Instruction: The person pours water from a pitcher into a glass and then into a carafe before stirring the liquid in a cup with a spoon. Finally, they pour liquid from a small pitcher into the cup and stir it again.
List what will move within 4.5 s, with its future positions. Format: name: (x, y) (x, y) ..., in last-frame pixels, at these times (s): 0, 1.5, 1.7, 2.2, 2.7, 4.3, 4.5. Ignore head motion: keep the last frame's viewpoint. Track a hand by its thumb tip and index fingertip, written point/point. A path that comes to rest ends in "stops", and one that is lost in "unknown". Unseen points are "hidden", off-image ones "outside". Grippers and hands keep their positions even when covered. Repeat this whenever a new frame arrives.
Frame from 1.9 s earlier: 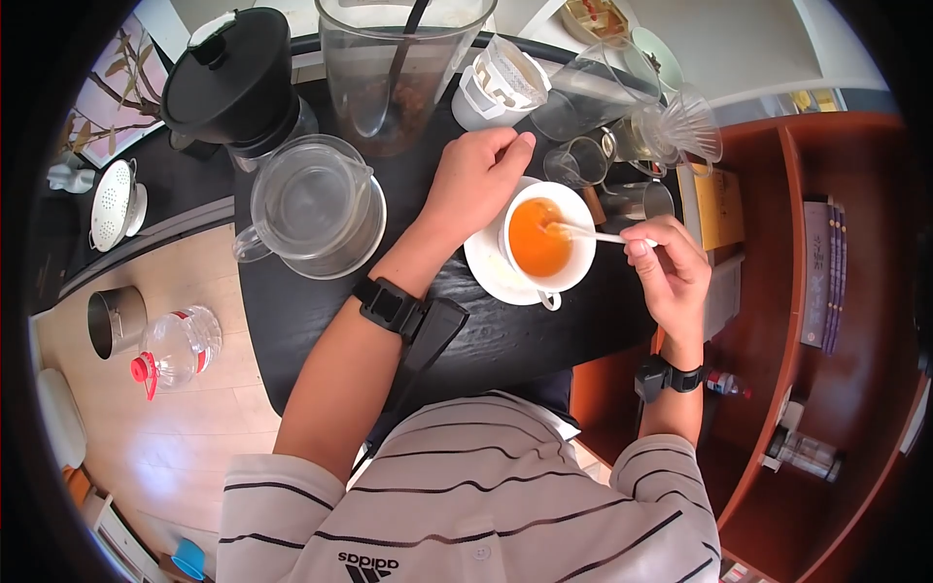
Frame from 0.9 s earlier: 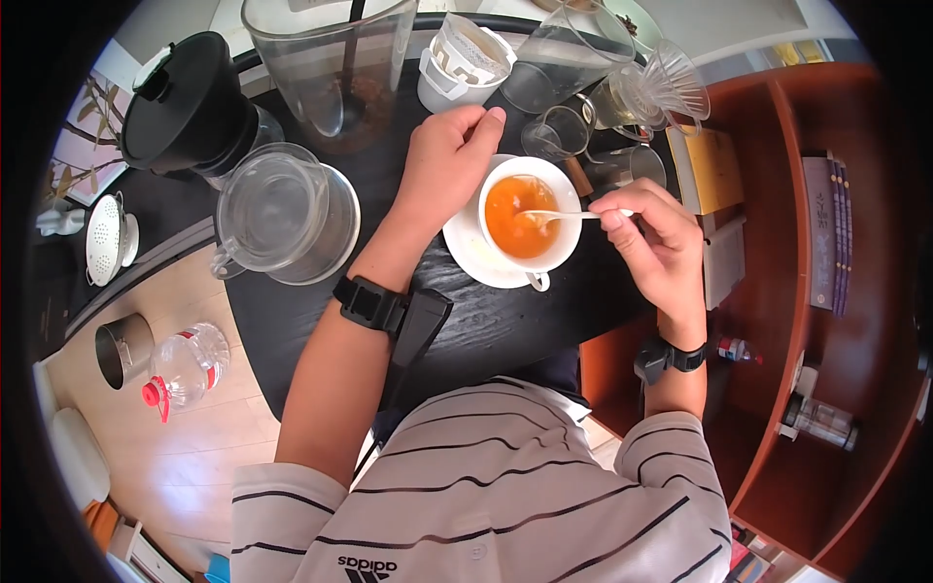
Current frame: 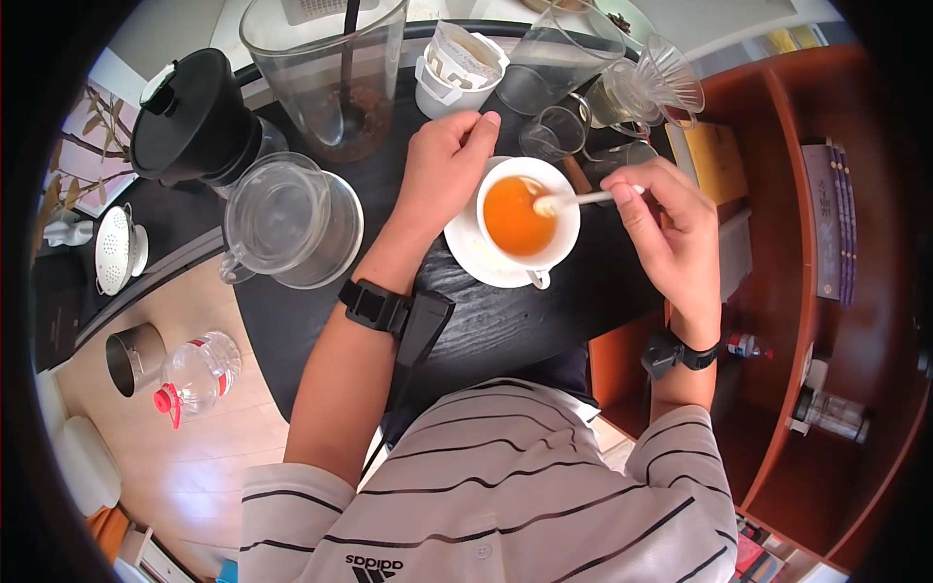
small white spoon: (586, 198) (579, 213) (545, 198) (549, 204) (548, 197) (575, 193) (550, 222)
right hand: (615, 184)/(612, 179) (604, 200)/(598, 192) (577, 196)/(570, 185) (583, 205)/(575, 195) (576, 202)/(570, 187) (598, 189)/(598, 180) (576, 216)/(573, 205)

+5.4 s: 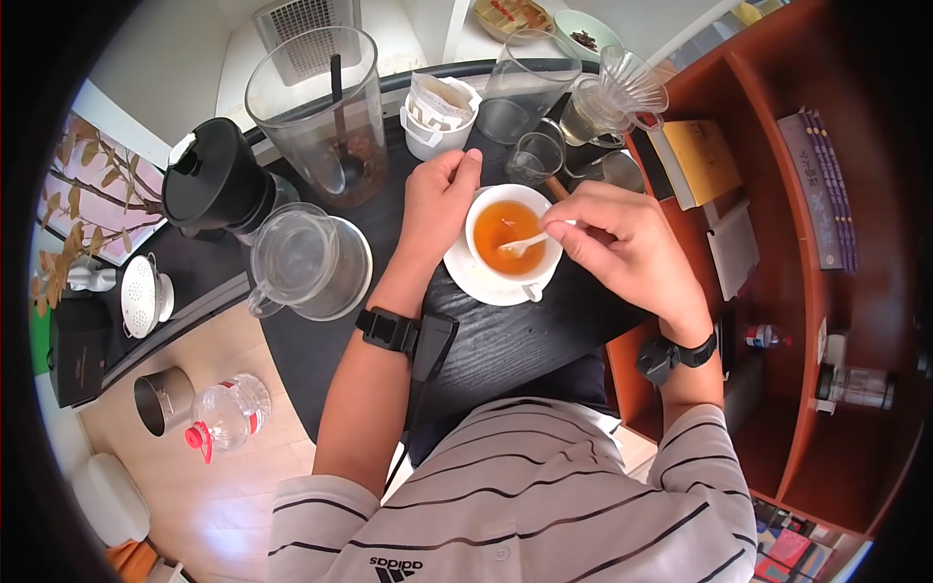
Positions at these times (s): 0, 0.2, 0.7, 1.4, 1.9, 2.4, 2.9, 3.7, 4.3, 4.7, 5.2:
small white spoon: (538, 238) (539, 197) (528, 206) (564, 208) (542, 209) (541, 210) (544, 198) (555, 245) (559, 247) (563, 241) (561, 221)
right hand: (559, 230)/(551, 222) (568, 198)/(561, 185) (558, 208)/(550, 197) (586, 203)/(579, 194) (565, 210)/(561, 198) (564, 221)/(560, 204) (566, 199)/(568, 189) (568, 246)/(564, 236) (576, 241)/(572, 230) stops

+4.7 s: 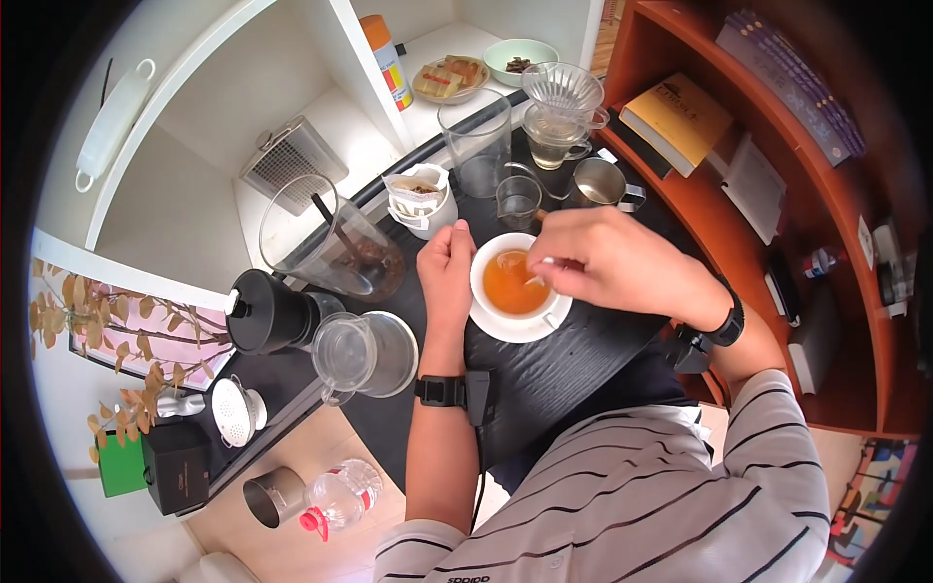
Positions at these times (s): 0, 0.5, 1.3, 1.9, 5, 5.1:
small white spoon: (538, 274) (530, 258) (512, 262) (499, 279) (506, 258) (511, 252)
right hand: (546, 267)/(540, 257) (548, 265)/(540, 256) (524, 273)/(518, 264) (524, 283)/(515, 276) (526, 260)/(513, 254) (531, 249)/(518, 244)

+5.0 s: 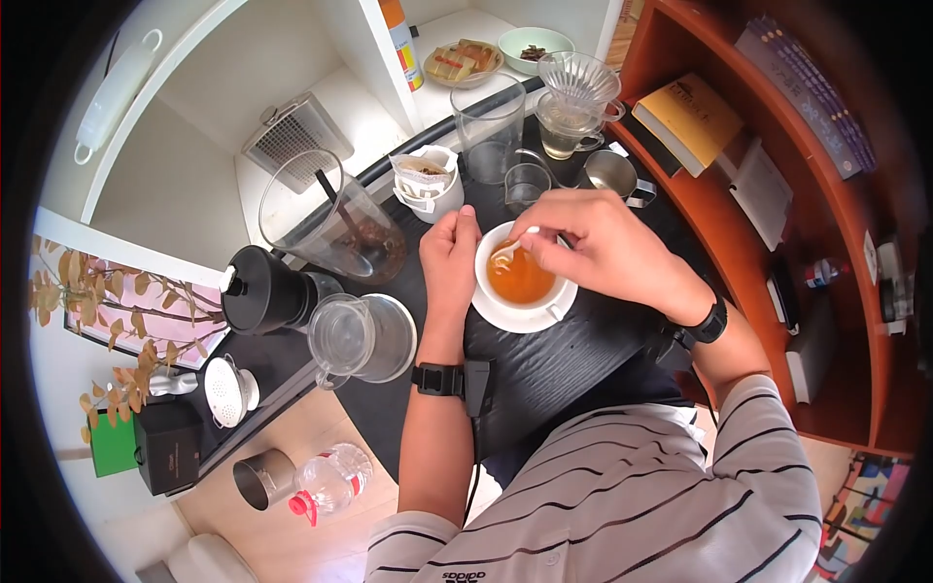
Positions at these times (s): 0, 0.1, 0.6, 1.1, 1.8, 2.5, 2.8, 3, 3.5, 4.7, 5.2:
small white spoon: (515, 245) (520, 239) (531, 241) (522, 240) (516, 249) (521, 271) (518, 243) (517, 277) (521, 277) (522, 248) (511, 257)
right hand: (535, 248)/(522, 241) (541, 237)/(528, 231) (547, 236)/(542, 229) (535, 237)/(529, 228) (536, 248)/(525, 241) (538, 267)/(528, 264) (541, 248)/(532, 242) (537, 280)/(524, 273) (544, 278)/(528, 270) (544, 259)/(531, 248) (541, 264)/(535, 257)

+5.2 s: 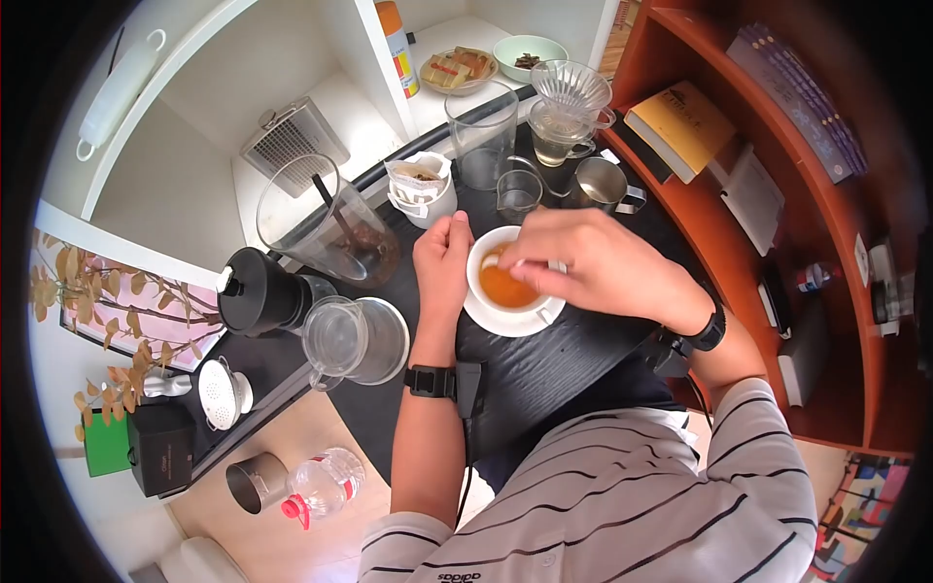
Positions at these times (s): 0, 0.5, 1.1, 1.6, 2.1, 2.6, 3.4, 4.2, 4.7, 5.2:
small white spoon: (501, 261) (508, 276) (536, 259) (532, 246) (524, 243) (521, 239) (540, 231) (543, 271) (565, 250) (575, 249)
right hand: (531, 268)/(524, 261) (530, 279)/(515, 271) (552, 257)/(539, 247) (554, 250)/(542, 241) (550, 249)/(538, 238) (546, 247)/(534, 237) (561, 232)/(553, 221) (573, 268)/(562, 259) (593, 245)/(586, 238) (593, 252)/(593, 243)

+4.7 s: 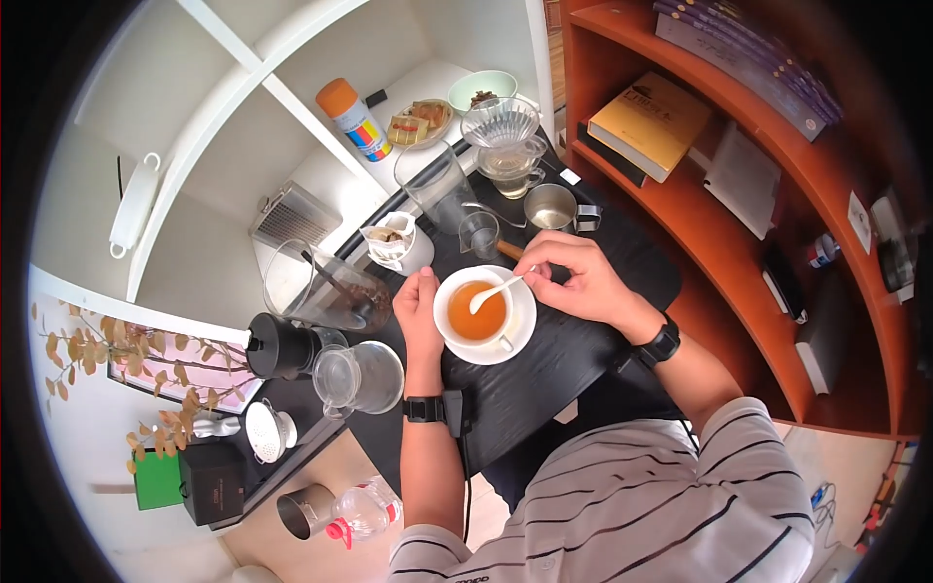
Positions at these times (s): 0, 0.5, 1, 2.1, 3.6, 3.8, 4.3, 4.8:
small white spoon: (501, 287) (512, 284) (515, 297) (504, 303) (474, 251) (472, 265) (469, 288) (476, 300)
left hand: (425, 265)/(438, 293) (421, 269)/(436, 294) (422, 268)/(431, 293) (413, 293)/(427, 307) (424, 283)/(438, 300) stops
right hand: (530, 276)/(519, 272) (534, 283)/(529, 276) (526, 300)/(519, 287) (515, 301)/(510, 287) (479, 228)/(474, 236) (475, 241)/(473, 244) (472, 279)/(468, 277) (473, 277)/(469, 276)

